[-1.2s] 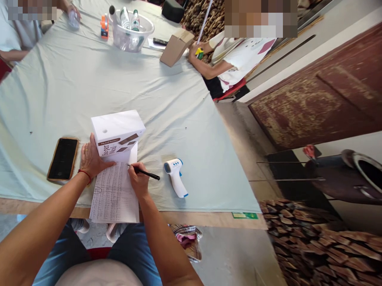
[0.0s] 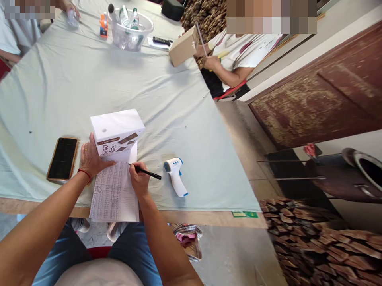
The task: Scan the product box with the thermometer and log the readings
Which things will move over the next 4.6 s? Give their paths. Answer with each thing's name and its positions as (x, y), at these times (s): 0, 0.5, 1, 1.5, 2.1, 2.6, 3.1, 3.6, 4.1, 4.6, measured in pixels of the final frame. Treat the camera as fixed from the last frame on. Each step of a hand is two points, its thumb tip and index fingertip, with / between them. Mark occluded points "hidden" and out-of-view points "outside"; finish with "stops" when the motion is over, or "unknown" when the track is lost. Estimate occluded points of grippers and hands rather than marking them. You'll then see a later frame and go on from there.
white Super Meal product box: (116, 133) (116, 133) (114, 132) (108, 126) (109, 128) (108, 135) (102, 144) (104, 138) (100, 134) (104, 136)
black pen: (146, 172) (145, 172) (157, 173) (155, 168) (158, 165) (149, 189) (152, 204) (183, 187) (145, 180) (145, 180)
white and blue infrared thermometer: (175, 173) (175, 173) (175, 173) (175, 173) (175, 173) (175, 173) (175, 173) (175, 173) (172, 164) (121, 167)
left hand: (114, 163)/(97, 137) (114, 163)/(97, 135) (109, 152)/(99, 137) (102, 145)/(97, 136) (103, 148)/(100, 140) (103, 155)/(100, 144) (109, 162)/(100, 151) (107, 159)/(99, 144) (100, 145)/(97, 142) (100, 146)/(99, 144)
right hand: (132, 165)/(131, 169) (131, 165)/(131, 169) (148, 161)/(147, 160) (146, 156)/(143, 156) (146, 154)/(143, 156) (141, 173)/(141, 167) (147, 194)/(149, 187) (178, 173)/(179, 164) (169, 171)/(176, 165) (115, 173)/(115, 180)

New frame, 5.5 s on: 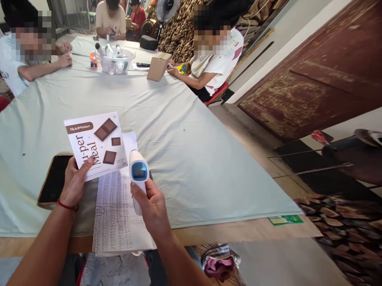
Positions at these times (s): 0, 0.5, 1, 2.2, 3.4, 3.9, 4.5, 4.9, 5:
white Super Meal product box: (96, 145) (94, 145) (87, 139) hidden (105, 136) stops
black pen: (153, 194) (153, 194) (153, 194) (177, 196) (160, 184) stops
white and blue infrared thermometer: (138, 176) (158, 172) (177, 164) (186, 178) stops
right hand: (131, 184)/(127, 179) (149, 179)/(145, 173) (172, 173)/(176, 165) (164, 175)/(162, 166) (142, 175)/(142, 178) stops

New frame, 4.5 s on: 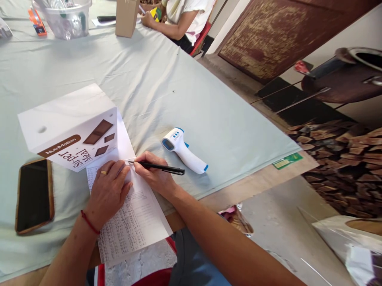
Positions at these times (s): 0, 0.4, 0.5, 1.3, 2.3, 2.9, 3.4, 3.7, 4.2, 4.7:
white Super Meal product box: (70, 130) (70, 130) (70, 130) (70, 130) hidden (62, 130) (80, 136) (82, 138) (61, 134) (59, 132)
black pen: (157, 167) (158, 167) (159, 166) (160, 165) (134, 180) stops
white and blue infrared thermometer: (182, 149) (182, 149) (182, 149) (182, 149) (172, 141) (133, 174) (109, 177) (110, 177) (130, 173) (165, 142)
right hand: (134, 163)/(136, 166) (135, 163)/(136, 167) (135, 163)/(137, 167) (136, 161)/(139, 166) (162, 151)/(166, 136) (126, 189)/(120, 188) (97, 192)/(101, 190) (97, 190)/(102, 189) (116, 193)/(116, 185) (159, 157)/(158, 146)

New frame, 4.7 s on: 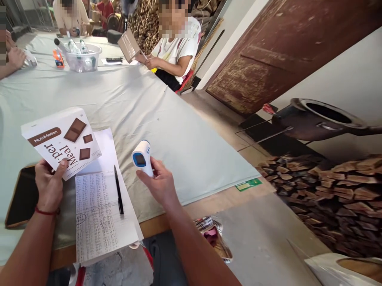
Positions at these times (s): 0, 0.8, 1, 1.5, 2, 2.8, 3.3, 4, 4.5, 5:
white Super Meal product box: (63, 143) (70, 148) stops
black pen: (118, 190) (120, 195) (119, 194) (143, 175) (136, 178) (136, 179) (135, 179) (135, 178) (132, 184) (119, 170)
white and blue infrared thermometer: (143, 159) (155, 168) (155, 168) (155, 168) (155, 168) (155, 168) (155, 168) (155, 168) (155, 168) (153, 164)
left hand: (68, 157)/(64, 158) (68, 169)/(46, 164) (84, 180)/(79, 178) (106, 188)/(116, 182) (107, 188)/(116, 181) (107, 188)/(117, 181) (107, 188)/(117, 181) (107, 188)/(117, 182) (101, 186)/(105, 180) (74, 166)/(59, 150)
right hand: (137, 170)/(139, 161) (124, 183)/(114, 183) (127, 179)/(121, 180) (125, 174)/(125, 173) (123, 176)/(121, 175) (123, 175)/(122, 176) (124, 175)/(122, 176) (125, 174)/(124, 175) (133, 171)/(125, 165) (153, 171)/(157, 161)

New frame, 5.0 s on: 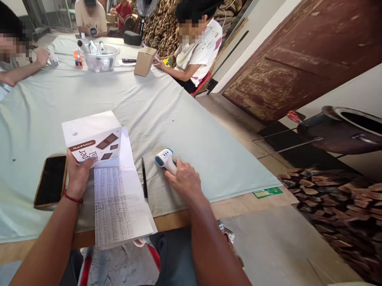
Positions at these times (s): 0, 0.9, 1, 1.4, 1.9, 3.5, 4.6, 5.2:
white Super Meal product box: (94, 140) (101, 147) (102, 147) (103, 147) (88, 136) (100, 142) stops
white and blue infrared thermometer: (168, 162) (116, 153) (117, 152) (120, 152) (147, 151) (170, 169) stops
left hand: (95, 157)/(81, 142) (91, 151)/(87, 150) (92, 152)/(86, 150) (96, 156)/(89, 147) (89, 153)/(77, 146) (117, 180)/(124, 179) stops
right hand: (167, 170)/(171, 160) (111, 164)/(112, 167) (112, 163)/(112, 167) (111, 162)/(110, 162) (138, 158)/(138, 160) unknown

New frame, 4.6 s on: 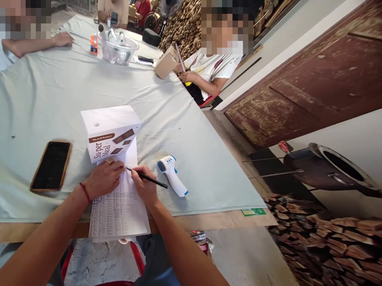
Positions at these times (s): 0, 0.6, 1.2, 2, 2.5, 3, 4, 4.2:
white Super Meal product box: (110, 133) (110, 133) (110, 133) (110, 133) (110, 133) (110, 133) (101, 126) (99, 127)
black pen: (147, 178) (148, 178) (151, 179) (148, 178) (149, 178) (144, 178) (132, 198) (132, 198)
white and blue infrared thermometer: (171, 173) (171, 173) (171, 173) (171, 173) (171, 173) (171, 173) (132, 162) (125, 164)
left hand: (118, 175)/(124, 172) (119, 175)/(123, 172) (118, 175)/(123, 172) (118, 175)/(125, 172) (118, 175)/(124, 172) (113, 168)/(117, 164) (95, 142)/(85, 133) (93, 140)/(87, 135)
right hand: (133, 170)/(132, 173) (134, 171)/(133, 173) (135, 170)/(134, 173) (134, 171)/(134, 174) (135, 170)/(135, 173) (143, 171)/(136, 164) (123, 166)/(119, 174) (116, 168)/(115, 174)

